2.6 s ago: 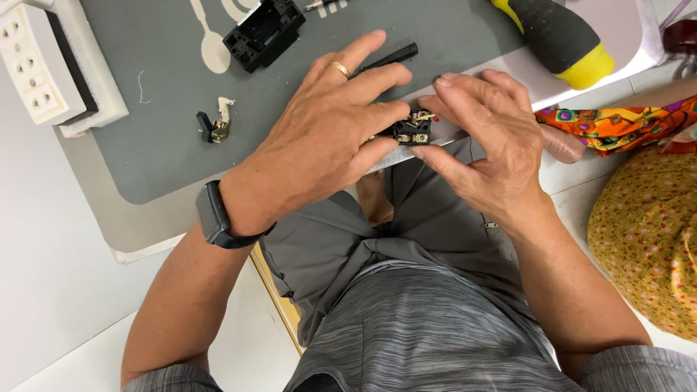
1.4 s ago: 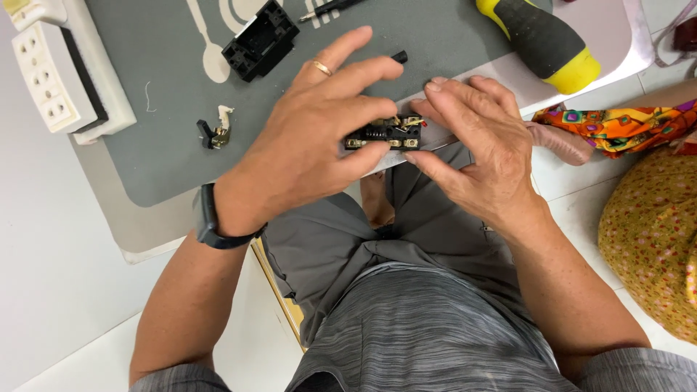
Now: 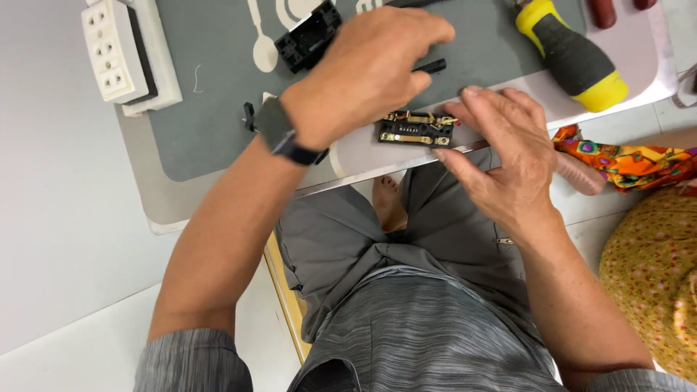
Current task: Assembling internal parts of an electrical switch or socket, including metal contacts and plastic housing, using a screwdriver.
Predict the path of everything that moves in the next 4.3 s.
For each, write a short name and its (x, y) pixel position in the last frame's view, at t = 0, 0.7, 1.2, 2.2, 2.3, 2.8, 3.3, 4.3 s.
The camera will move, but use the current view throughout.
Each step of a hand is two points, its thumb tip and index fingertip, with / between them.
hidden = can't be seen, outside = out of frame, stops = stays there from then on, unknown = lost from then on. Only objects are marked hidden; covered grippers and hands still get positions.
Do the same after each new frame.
small black screwdriver: (429, 69) (360, 113) (366, 111) (380, 117) (386, 119) (407, 130) (414, 121) (402, 109)
left hand: (419, 76)/(442, 39) (361, 127)/(351, 100) (365, 124)/(360, 98) (383, 131)/(376, 105) (388, 133)/(384, 108) (406, 141)/(408, 121) (412, 131)/(414, 114) (406, 118)/(401, 100)
right hand: (433, 151)/(459, 92) (433, 152)/(457, 93) (431, 151)/(456, 94) (430, 154)/(453, 97) (431, 153)/(452, 98) (428, 151)/(450, 97) (428, 152)/(427, 120) (415, 138)/(421, 117)

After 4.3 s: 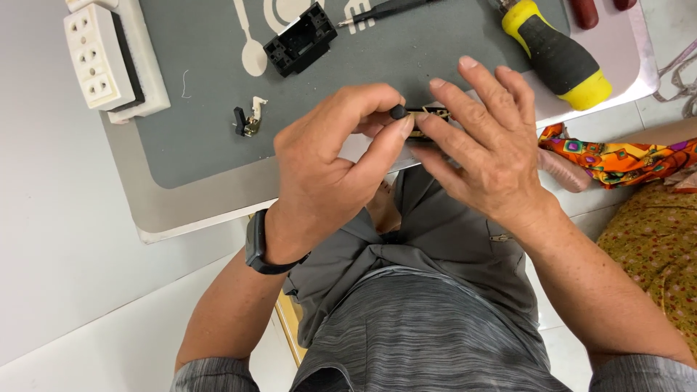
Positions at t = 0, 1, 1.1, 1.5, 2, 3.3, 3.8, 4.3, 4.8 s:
black switch base with brass contacts: (419, 123) (413, 122) (411, 121) (410, 121) (411, 121) (408, 125) (412, 125) (410, 125) (390, 125)
small black screwdriver: (399, 113) (376, 103) (370, 101) (370, 99) (369, 99) (374, 102) (382, 101) (381, 98) (359, 96)
left hand: (403, 122)/(397, 104) (380, 112)/(377, 96) (376, 108)/(371, 94) (376, 108)/(371, 89) (377, 110)/(373, 92) (381, 113)/(377, 94) (391, 111)/(384, 93) (391, 107)/(386, 91) (369, 110)/(361, 88)
right hand: (411, 139)/(418, 118) (422, 147)/(443, 95) (422, 147)/(442, 92) (422, 148)/(443, 92) (426, 146)/(443, 92) (416, 147)/(419, 105) (417, 144)/(418, 103) (413, 145)/(416, 107) (401, 133)/(403, 118)

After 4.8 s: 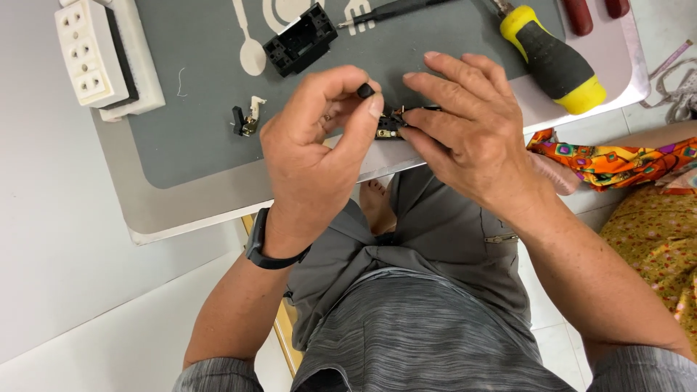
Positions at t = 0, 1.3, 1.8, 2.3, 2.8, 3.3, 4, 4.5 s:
black switch base with brass contacts: (394, 124) hidden (408, 113) (408, 113) (408, 113) (404, 130) (414, 137) (418, 134)
small black screwdriver: (367, 93) (441, 86) (512, 65) (515, 69) (488, 94) (467, 106) (446, 120) (443, 117)
small metal spring: hidden hidden (413, 136) (419, 135) (430, 114) (434, 118) hidden hidden
left hand: (376, 107)/(370, 84) (416, 119)/(419, 108) (411, 150)/(413, 135) (415, 151)/(414, 137) (419, 125)/(416, 109) (378, 136)/(373, 116) (411, 156)/(402, 100) (417, 153)/(407, 109)
right hand: (403, 132)/(406, 118) (449, 110)/(429, 113) (518, 72)/(524, 21) (517, 78)/(532, 35) (469, 107)/(478, 90) (457, 118)/(455, 110) (439, 134)/(437, 124) (440, 126)/(434, 108)

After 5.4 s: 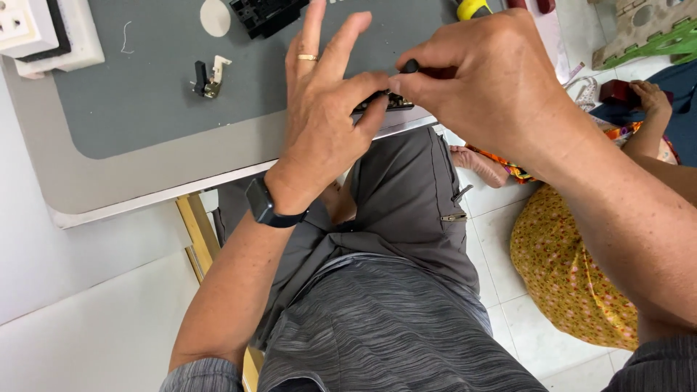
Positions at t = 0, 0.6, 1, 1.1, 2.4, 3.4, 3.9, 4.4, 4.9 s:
black switch base with brass contacts: (386, 101) (372, 95) (367, 89) (365, 90) (375, 89) (391, 90) (374, 85) (384, 81) (385, 84)
small black screwdriver: (408, 69) (406, 62) (389, 60) (388, 60) (451, 48) hidden hidden (446, 106) (437, 103)
left hand: (381, 96)/(388, 89) (382, 83)/(389, 79) (353, 93)/(372, 73) (352, 96)/(373, 68) (353, 102)/(380, 64) (360, 113)/(378, 59) (383, 127)/(358, 63) (390, 126)/(368, 60) (389, 129)/(370, 65)
right hand: (404, 76)/(407, 68) (409, 68)/(409, 66) (400, 64)/(397, 66) (398, 66)/(397, 66) (455, 49)/(463, 35) (525, 189)/(526, 214) (546, 190)/(525, 211) (465, 111)/(460, 101) (452, 111)/(451, 102)

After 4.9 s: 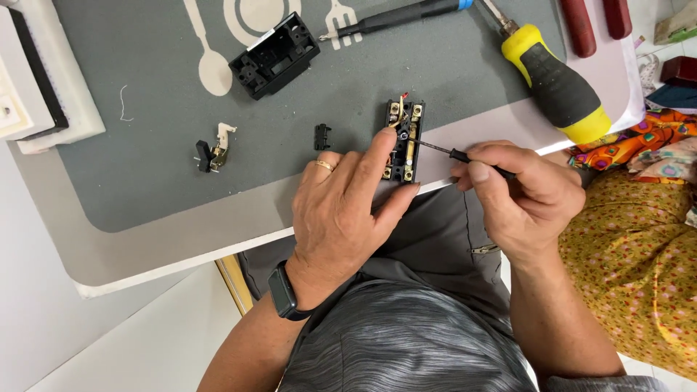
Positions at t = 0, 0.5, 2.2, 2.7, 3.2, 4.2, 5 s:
black switch base with brass contacts: (403, 142) (404, 143) (389, 146) (389, 146) (388, 157) (396, 168) (396, 168)
small black screwdriver: (460, 156) (459, 159) hidden (484, 110) (464, 106) (419, 76) (419, 76)
black switch cover with white label: (274, 56) (274, 56) (274, 56) (274, 56) (274, 56) (266, 61) (376, 171)
left hand: (407, 181)/(386, 126) (406, 179)/(387, 126) (300, 161)/(306, 140) (321, 169)/(302, 174) (362, 190)/(348, 139) (248, 86)/(243, 15) (349, 158)/(350, 170)

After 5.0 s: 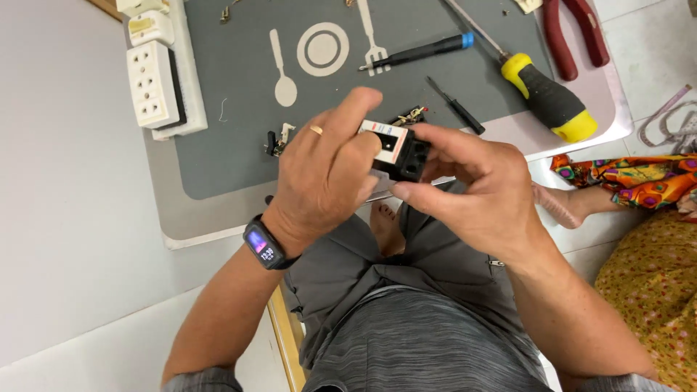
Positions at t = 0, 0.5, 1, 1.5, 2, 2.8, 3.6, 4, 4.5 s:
black switch cover with white label: (392, 149) (390, 157) (392, 115) (374, 119) (383, 135) (377, 136) (372, 133) (353, 122) (420, 89)
left hand: (372, 137)/(370, 138) (374, 180)/(371, 130) (386, 142)/(374, 106) (375, 150)/(356, 117) (386, 164)/(362, 127) (384, 163)/(357, 129) (376, 162)/(349, 127) (355, 159)/(331, 99) (437, 136)/(403, 52)
right hand: (404, 195)/(409, 131) (432, 183)/(431, 120) (435, 148)/(441, 117) (428, 138)/(424, 108) (421, 123)/(422, 116) (417, 125)/(417, 123) (417, 122)/(415, 117) (472, 127)/(487, 61) (422, 145)/(435, 123)

